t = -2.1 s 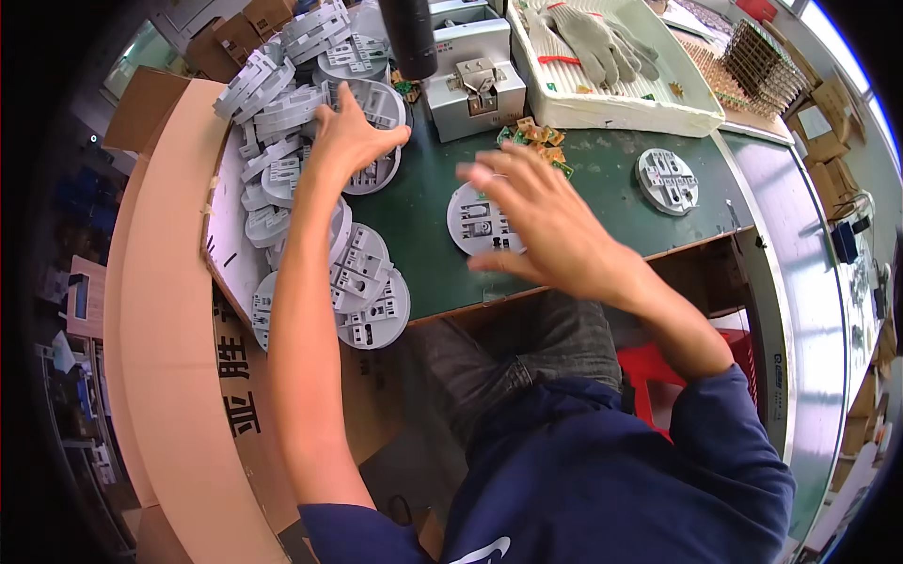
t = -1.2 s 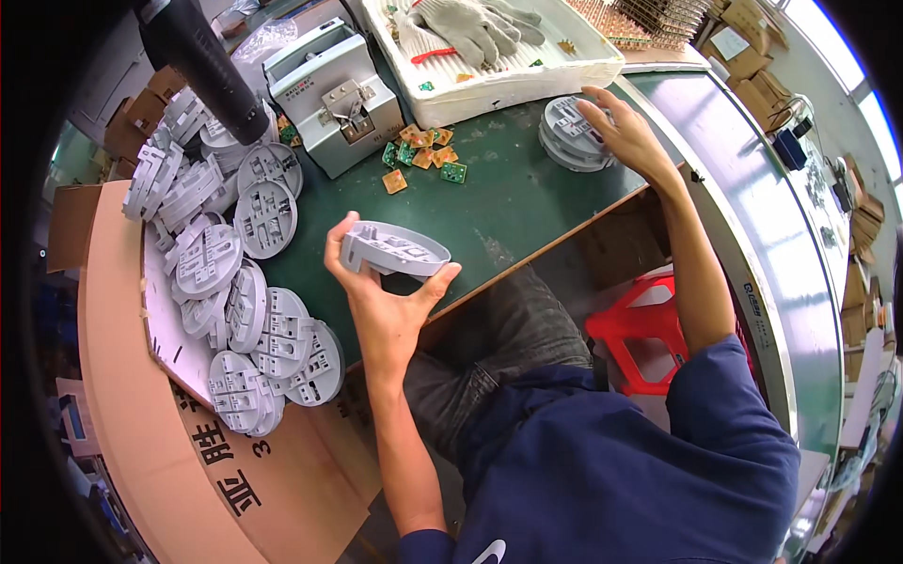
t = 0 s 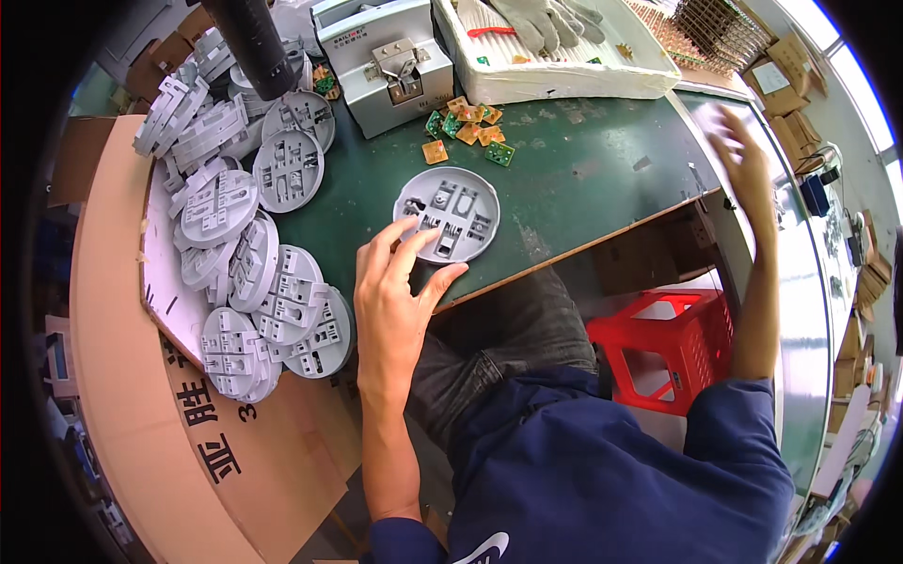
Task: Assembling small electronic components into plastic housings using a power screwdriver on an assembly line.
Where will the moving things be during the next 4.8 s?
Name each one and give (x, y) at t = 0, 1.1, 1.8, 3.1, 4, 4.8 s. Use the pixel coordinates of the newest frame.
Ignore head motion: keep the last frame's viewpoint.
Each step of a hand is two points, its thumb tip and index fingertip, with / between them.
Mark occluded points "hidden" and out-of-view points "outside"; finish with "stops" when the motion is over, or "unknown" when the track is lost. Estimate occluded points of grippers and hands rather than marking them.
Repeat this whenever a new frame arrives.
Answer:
small green and tan circuit board: hidden (516, 149) (466, 204) (479, 229) (447, 166) (437, 179)
left hand: (456, 269)/(429, 232) (462, 248)/(405, 212) (475, 225)/(449, 182) (463, 246)/(457, 224) (491, 246)/(414, 172) (493, 242)/(424, 179)
right hand: (709, 134)/(715, 107) (521, 165)/(500, 124) (486, 218)/(451, 179) (482, 249)/(459, 209) (456, 181)/(443, 152) (408, 121)/(398, 68)

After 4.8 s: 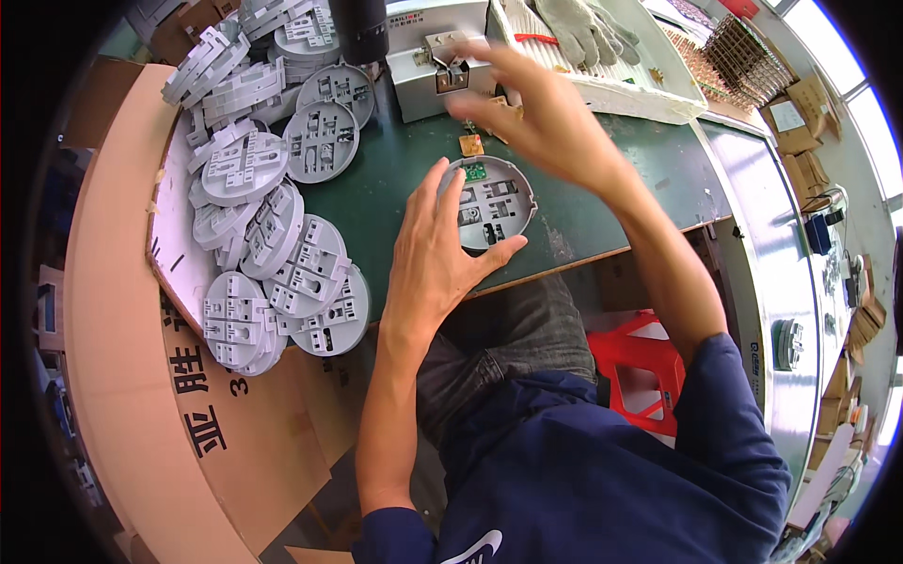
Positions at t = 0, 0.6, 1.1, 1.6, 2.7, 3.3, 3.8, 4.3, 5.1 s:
round grey plastic housing: (487, 203) (486, 205) (485, 205) (486, 205) (486, 200) (472, 206) (472, 206) (503, 202) (636, 162)
black power screwdriver: (360, 28) outside (465, 36) (496, 63) (439, 46) (374, 29) stops
left hand: (517, 240)/(456, 171) (520, 246)/(456, 175) (518, 245)/(456, 177) (515, 243)/(458, 173) (520, 240)/(456, 167) (302, 172)/(225, 162) (224, 291)/(176, 276) (371, 321)/(273, 298) (329, 307)/(241, 290)
right hand: (456, 110)/(453, 57) outside outside (445, 21)/(455, 16) outside (418, 169)/(428, 71) (418, 319)/(384, 262) (523, 237)/(489, 187) (355, 362)/(335, 235)

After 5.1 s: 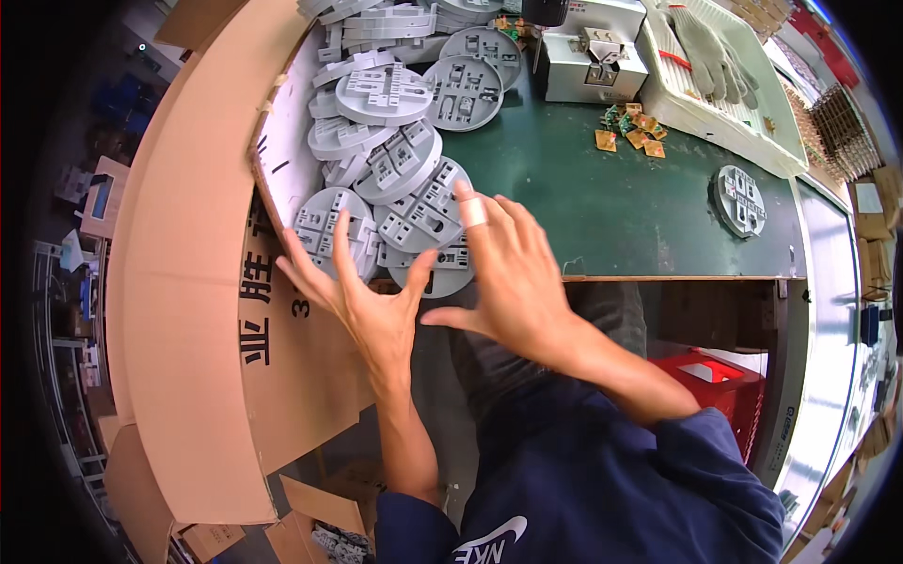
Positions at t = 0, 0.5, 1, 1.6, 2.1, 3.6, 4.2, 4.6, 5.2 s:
round grey plastic housing: (432, 259) (485, 236) (592, 176) (565, 191) (575, 199) (565, 186) (565, 186) (563, 191) (580, 193)
small green and tan circuit board: hidden hidden hidden hidden hidden (600, 190) (624, 215) (609, 157) (566, 160)
left hand: (430, 252)/(346, 211) (435, 229)/(369, 200) (383, 222)/(339, 200) (566, 251)/(557, 208) (601, 274)/(628, 251) (607, 199)/(594, 184) (604, 221)/(607, 203) (575, 232)/(550, 171) (616, 237)/(549, 154)
right hand: (439, 313)/(466, 184) (482, 282)/(497, 170) (615, 131)/(621, 148) (584, 141)/(578, 108) (561, 147)/(550, 125) (620, 212)/(614, 167) (618, 235)/(612, 197) (615, 180)/(616, 147) (580, 169)/(577, 140)

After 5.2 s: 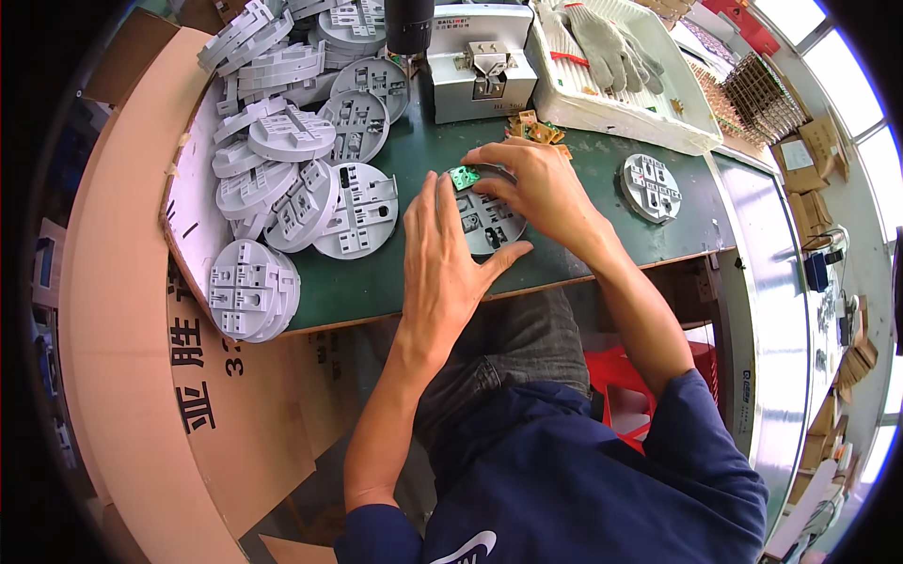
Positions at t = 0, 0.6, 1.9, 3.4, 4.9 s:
round grey plastic housing: (480, 210) (481, 210) (480, 212) (486, 228) (480, 225)
small green and tan circuit board: (464, 178) (464, 175) (467, 181) (476, 196) (505, 207)
left hand: (524, 247)/(443, 176) (512, 247)/(448, 183) (510, 248)/(451, 180) (501, 273)/(445, 160) (485, 229)/(477, 216)
right hand: (479, 184)/(473, 155) (479, 181)/(475, 159) (514, 200)/(486, 177) (502, 190)/(469, 195) (507, 233)/(486, 195)

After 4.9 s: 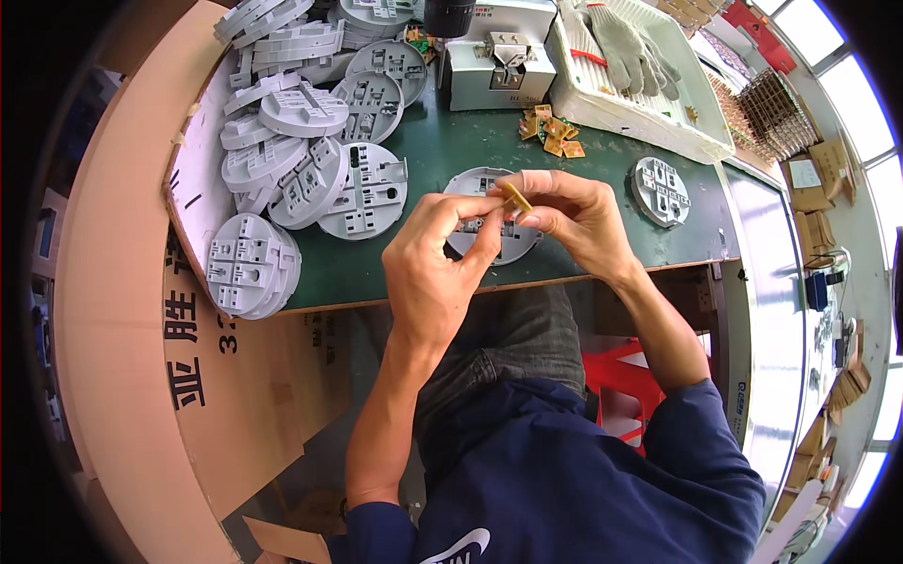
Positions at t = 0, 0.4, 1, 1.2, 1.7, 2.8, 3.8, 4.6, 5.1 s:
small green and tan circuit board: (516, 199) (524, 207) (523, 203) (518, 207) (522, 169) (487, 184) stops
black power screwdriver: (449, 17) (449, 17) (449, 17) (449, 17) (449, 17) (449, 17) (449, 17) outside (553, 56)
left hand: (495, 219)/(488, 206) (500, 226)/(494, 212) (502, 228)/(486, 213) (502, 229)/(488, 215) (501, 227)/(463, 181) (528, 248)/(476, 185) (522, 249)/(467, 185) stops
right hand: (516, 225)/(498, 186) (524, 228)/(507, 195) (521, 227)/(509, 185) (516, 227)/(505, 187) (524, 189)/(514, 153) (522, 202)/(506, 179) outside outside outside

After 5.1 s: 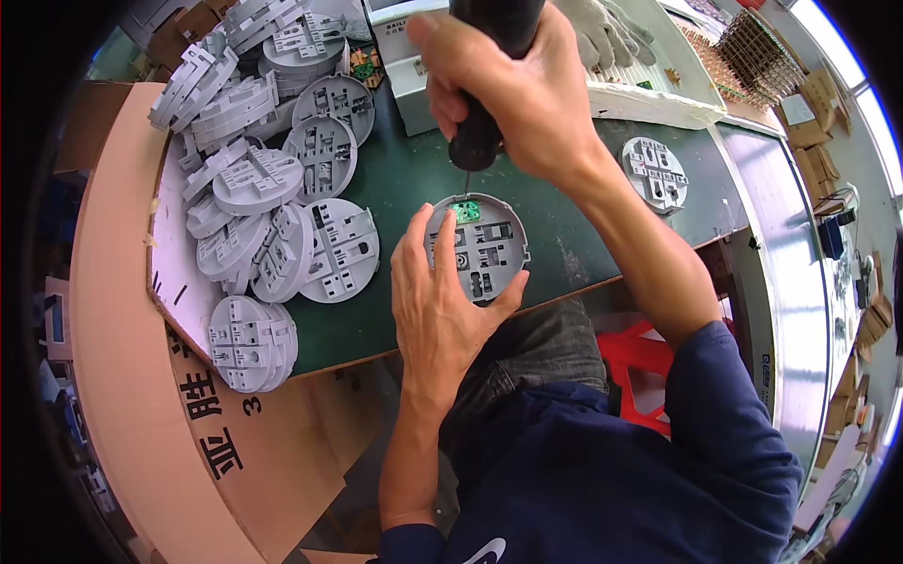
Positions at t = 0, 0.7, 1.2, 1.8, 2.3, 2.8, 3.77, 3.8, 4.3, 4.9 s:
round grey plastic housing: (655, 173) (655, 173) (655, 173) (655, 173) (655, 173) (655, 173) (655, 173) (655, 173) (654, 188) (738, 177)
round grey plastic housing: (477, 247) (477, 246) (477, 245) (481, 240) (476, 257) (663, 144) (624, 148) (624, 148) (646, 167) (739, 165)
round grey plastic housing: (337, 250) (337, 250) (337, 250) (337, 250) (337, 250) (342, 247) (390, 253) (390, 253) (393, 255) (373, 266)
black power screwdriver: (488, 68) (475, 87) (440, 91) (422, 37) outside stops
right hand: (411, 9)/outside (400, 60)/(397, 36) (362, 106)/(401, 88) (376, 5)/outside (519, 299)/(468, 257) (687, 122)/(675, 114) (598, 176)/(658, 111) (591, 176)/(648, 108) (630, 208)/(658, 132) (713, 182)/(749, 148)

